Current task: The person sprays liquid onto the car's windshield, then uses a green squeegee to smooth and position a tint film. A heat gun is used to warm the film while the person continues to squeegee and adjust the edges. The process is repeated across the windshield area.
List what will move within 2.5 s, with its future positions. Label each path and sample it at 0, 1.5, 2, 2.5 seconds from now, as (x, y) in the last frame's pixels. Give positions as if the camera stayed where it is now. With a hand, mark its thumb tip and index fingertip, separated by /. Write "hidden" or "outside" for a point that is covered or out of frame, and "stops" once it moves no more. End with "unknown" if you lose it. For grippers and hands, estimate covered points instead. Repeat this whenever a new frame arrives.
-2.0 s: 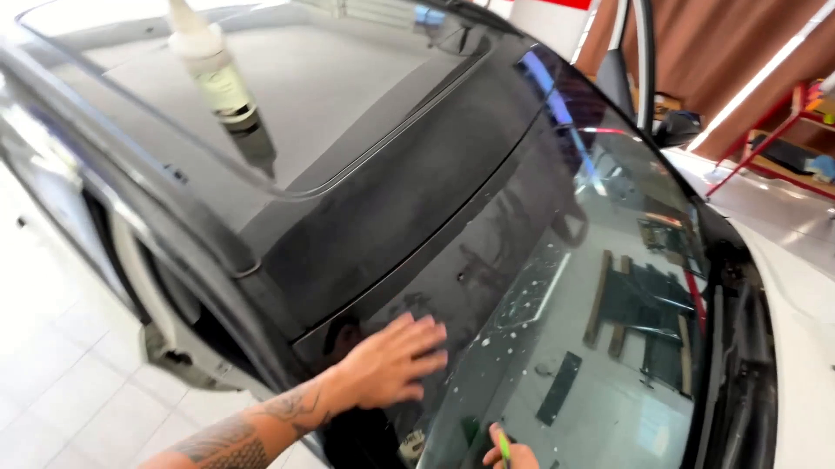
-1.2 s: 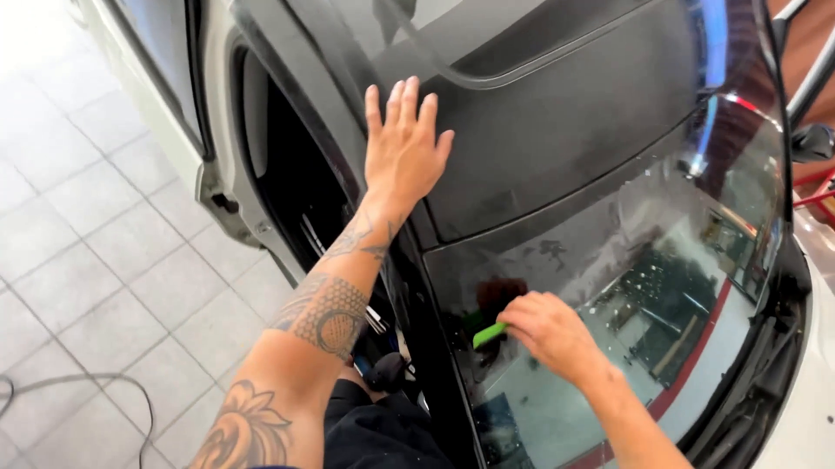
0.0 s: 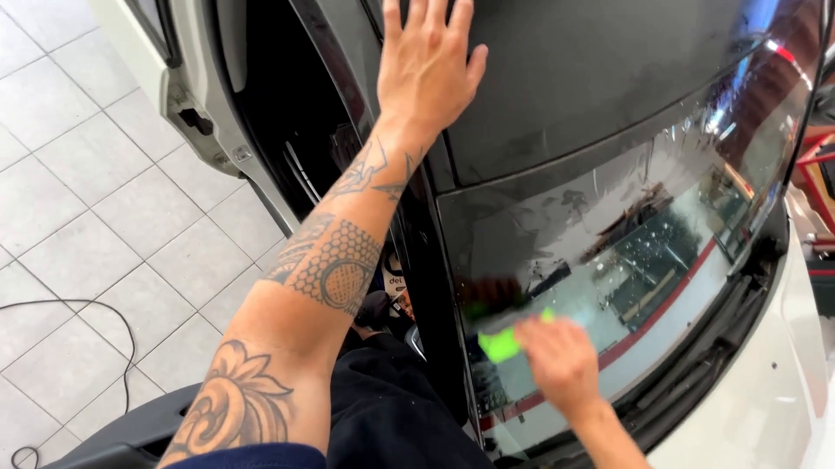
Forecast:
green squeegee: (509, 339) (581, 151) (557, 160) (498, 208)
right hand: (532, 332)/(517, 333) (598, 137)/(599, 138) (579, 146)/(576, 148) (522, 197)/(518, 198)

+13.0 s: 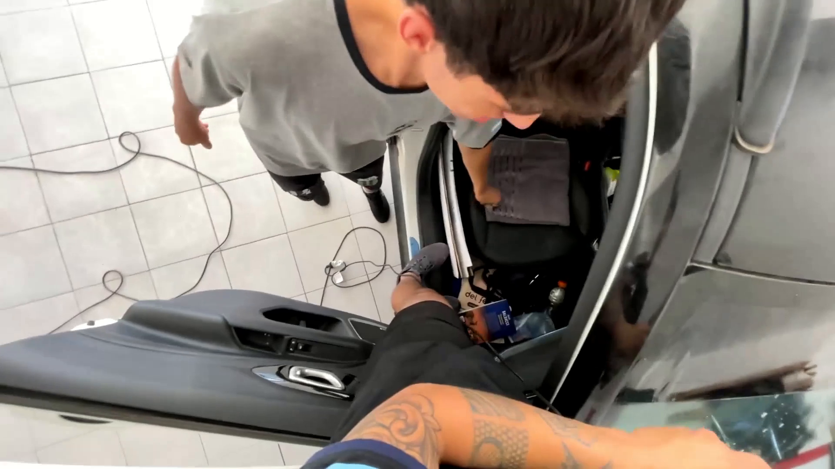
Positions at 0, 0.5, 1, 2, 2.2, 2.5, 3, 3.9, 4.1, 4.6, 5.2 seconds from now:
green squeegee: hidden hidden (769, 454) outside outside outside outside outside outside (769, 397) (744, 400)

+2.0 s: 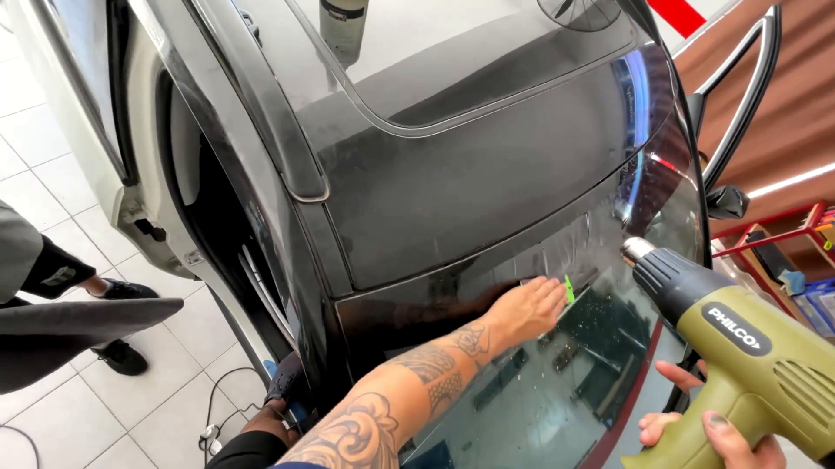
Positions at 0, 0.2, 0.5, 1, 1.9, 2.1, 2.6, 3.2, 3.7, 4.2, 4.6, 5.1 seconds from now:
green squeegee: (564, 289) (561, 238) (550, 333) (544, 270) (532, 324) (529, 260) (505, 360) (486, 375) (470, 311) (480, 394) (453, 306) (459, 401)
olive green heat gun: (744, 358) (771, 390) (698, 372) (698, 385) (661, 382) (693, 412) (619, 389) (611, 428) (615, 435) (578, 418) (624, 449) (598, 453)
left hand: (543, 309)/(568, 290) (547, 277)/(567, 252) (536, 358)/(555, 347) (523, 296)/(545, 274) (515, 334)/(530, 317) (514, 285)/(527, 269) (493, 381)/(512, 365) (470, 398)/(492, 377) (448, 333)/(469, 315) (464, 416)/(483, 399) (431, 325)/(455, 307) (442, 419)/(461, 406)
right hand: (713, 413)/(697, 370) (738, 456)/(727, 394) (682, 435)/(656, 386) (666, 441)/(653, 392) (624, 433)/(617, 387) (645, 468)/(639, 408) (592, 440)/(581, 400) outside/(572, 434) outside/(572, 432) outside/(538, 435) outside/(580, 444) outside

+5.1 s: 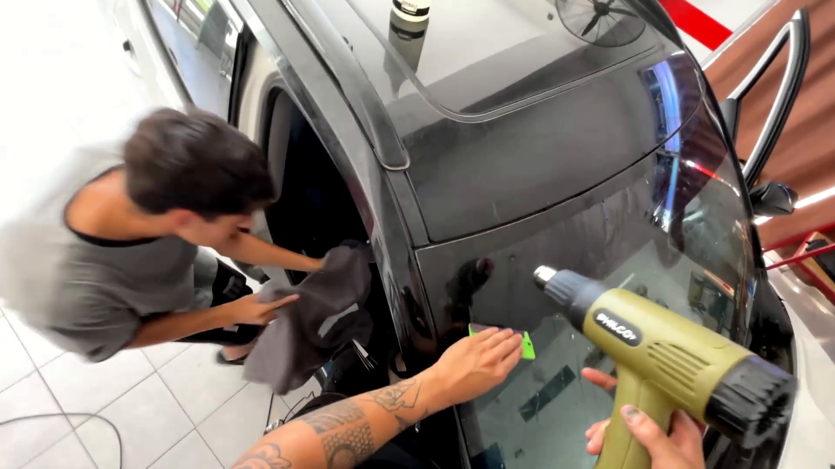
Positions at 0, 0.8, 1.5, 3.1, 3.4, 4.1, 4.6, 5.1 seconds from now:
green squeegee: (521, 343) (509, 287) (565, 224) (531, 269) (537, 315) (575, 268) (623, 258) (604, 298)
olive green heat gun: (652, 354) (699, 354) (707, 320) (817, 253) (812, 280) (754, 265) (733, 264) (746, 278)
left hand: (506, 359)/(522, 347) (495, 303)/(508, 292) (552, 251)/(567, 231) (515, 286)/(528, 275) (521, 323)/(536, 309) (559, 285)/(574, 273) (610, 272)/(624, 253) (588, 322)/(608, 303)
right hand: (627, 404)/(606, 383) (657, 401)/(647, 366) (671, 362)/(662, 336) outside/(829, 361) outside/(789, 374) (738, 311)/(719, 291) (716, 299)/(701, 283) (729, 319)/(709, 301)

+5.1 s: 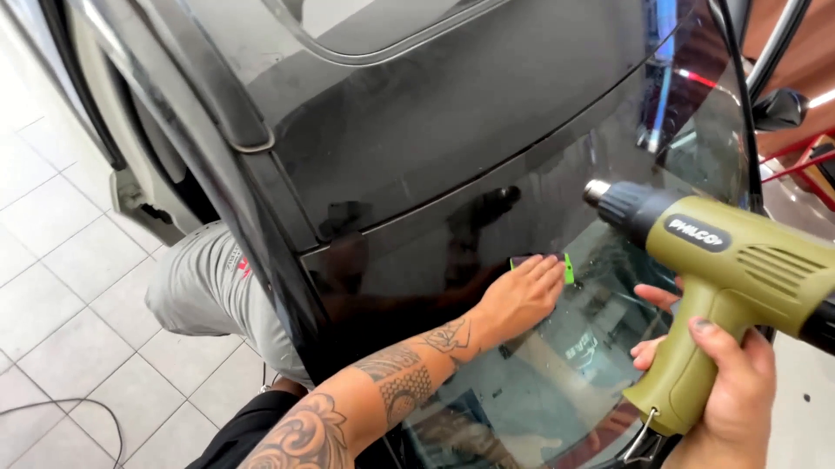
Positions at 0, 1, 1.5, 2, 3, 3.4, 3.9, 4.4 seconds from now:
green squeegee: (561, 267) (532, 287) (528, 219) (545, 263) (571, 255) (598, 145) (572, 270) (566, 274)
olive green heat gun: (724, 264) (687, 281) (654, 289) (686, 261) (747, 207) outside outside (713, 212)
left hand: (543, 297)/(565, 274) (514, 317)/(537, 298) (515, 241)/(532, 218) (531, 290)/(549, 268) (552, 284)/(577, 260) (584, 178)/(597, 150) (550, 297)/(577, 277) (552, 301)/(573, 281)
right hand: (695, 324)/(675, 291) (662, 343)/(643, 307) (617, 355)/(607, 308) (652, 314)/(647, 283) (715, 250)/(695, 236) (794, 269)/(771, 240) (828, 252)/(775, 226) (692, 263)/(662, 243)

